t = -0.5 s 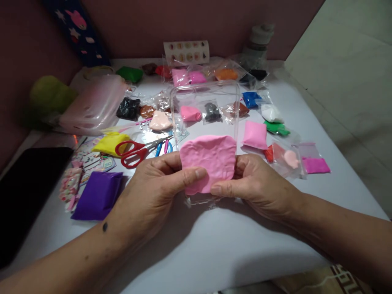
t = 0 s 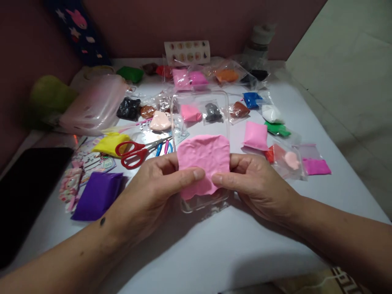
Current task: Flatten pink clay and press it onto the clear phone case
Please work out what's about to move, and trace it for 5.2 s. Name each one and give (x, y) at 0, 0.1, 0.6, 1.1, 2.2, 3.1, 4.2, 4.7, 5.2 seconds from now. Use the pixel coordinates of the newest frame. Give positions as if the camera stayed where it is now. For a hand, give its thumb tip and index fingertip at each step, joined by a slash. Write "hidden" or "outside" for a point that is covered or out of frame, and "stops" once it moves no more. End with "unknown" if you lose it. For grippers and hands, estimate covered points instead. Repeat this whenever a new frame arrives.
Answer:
clear phone case: (203, 148) (201, 147) (199, 149) (208, 155) (199, 148) (194, 148) (188, 161) (185, 160) (183, 159)
flattened pink clay: (204, 164) (202, 164) (201, 168) (207, 170) (200, 166) (196, 167) (193, 184) (192, 182) (192, 180)
left hand: (211, 174)/(209, 175) (214, 177)/(212, 182) (216, 176)/(211, 176) (219, 179)/(217, 176) (216, 186)/(213, 160) (215, 182)/(215, 169) (221, 173)/(214, 169) (215, 173)/(214, 166) (215, 171)/(214, 166)
right hand: (209, 178)/(205, 178) (208, 183)/(205, 179) (208, 196)/(207, 186) (207, 183)/(203, 182) (213, 173)/(222, 191) (213, 171)/(216, 178) (209, 184)/(216, 187) (211, 190)/(215, 186) (212, 192)/(215, 185)

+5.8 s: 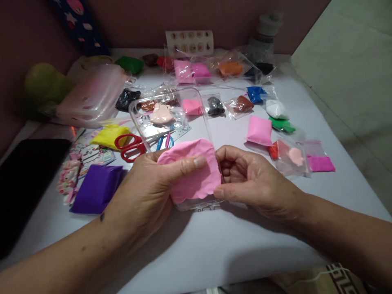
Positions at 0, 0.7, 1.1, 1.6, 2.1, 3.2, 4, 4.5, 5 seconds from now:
clear phone case: (180, 146) (177, 142) (176, 142) (177, 144) (176, 144) (181, 148) (188, 147) (189, 147) (192, 149)
left hand: (208, 162)/(214, 150) (211, 158)/(209, 151) (206, 161)/(206, 154) (204, 165)/(207, 154) (206, 165)/(204, 155) (211, 167)/(210, 156) (210, 172)/(211, 164) (207, 171)/(207, 166) (214, 173)/(212, 165)
right hand: (213, 201)/(216, 175) (212, 190)/(215, 188) (210, 191)/(215, 187) (215, 171)/(220, 181) (210, 171)/(219, 177) (207, 169)/(218, 181) (208, 185)/(220, 189) (211, 190)/(219, 191) (212, 173)/(217, 180)

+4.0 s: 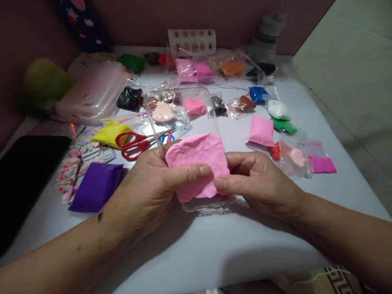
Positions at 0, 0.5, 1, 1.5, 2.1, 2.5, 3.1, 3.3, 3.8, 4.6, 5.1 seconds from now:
clear phone case: (190, 145) (191, 145) (194, 148) (206, 140) (215, 138) (215, 139) (216, 138) (216, 139) (219, 141) (221, 145) (222, 144)
flattened pink clay: (197, 167) (198, 167) (199, 169) (205, 158) (210, 156) (210, 157) (210, 156) (211, 155) (214, 157) (216, 163) (217, 160)
left hand: (213, 171)/(214, 163) (210, 170)/(209, 165) (216, 172)/(214, 165) (218, 178)/(214, 159) (230, 182)/(222, 162) (230, 185)/(222, 158) (227, 181)/(225, 167) (220, 182)/(218, 158) (221, 184)/(217, 161) (219, 186)/(222, 162) (222, 190)/(218, 161)
right hand: (211, 184)/(222, 188) (214, 189)/(221, 191) (214, 172)/(219, 179) (219, 158)/(216, 165) (215, 165)/(215, 171) (214, 162)/(214, 167) (216, 165)/(214, 170) (211, 181)/(218, 175) (210, 180)/(208, 161) (215, 165)/(208, 165) (217, 163)/(211, 167)

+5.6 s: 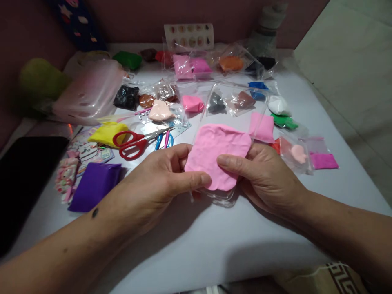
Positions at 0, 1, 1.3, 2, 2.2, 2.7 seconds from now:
left hand: (220, 183)/(214, 168) (214, 164)/(206, 169) (217, 177)/(210, 159) (218, 186)/(220, 154) (223, 182)/(223, 155) (219, 184)/(216, 156)

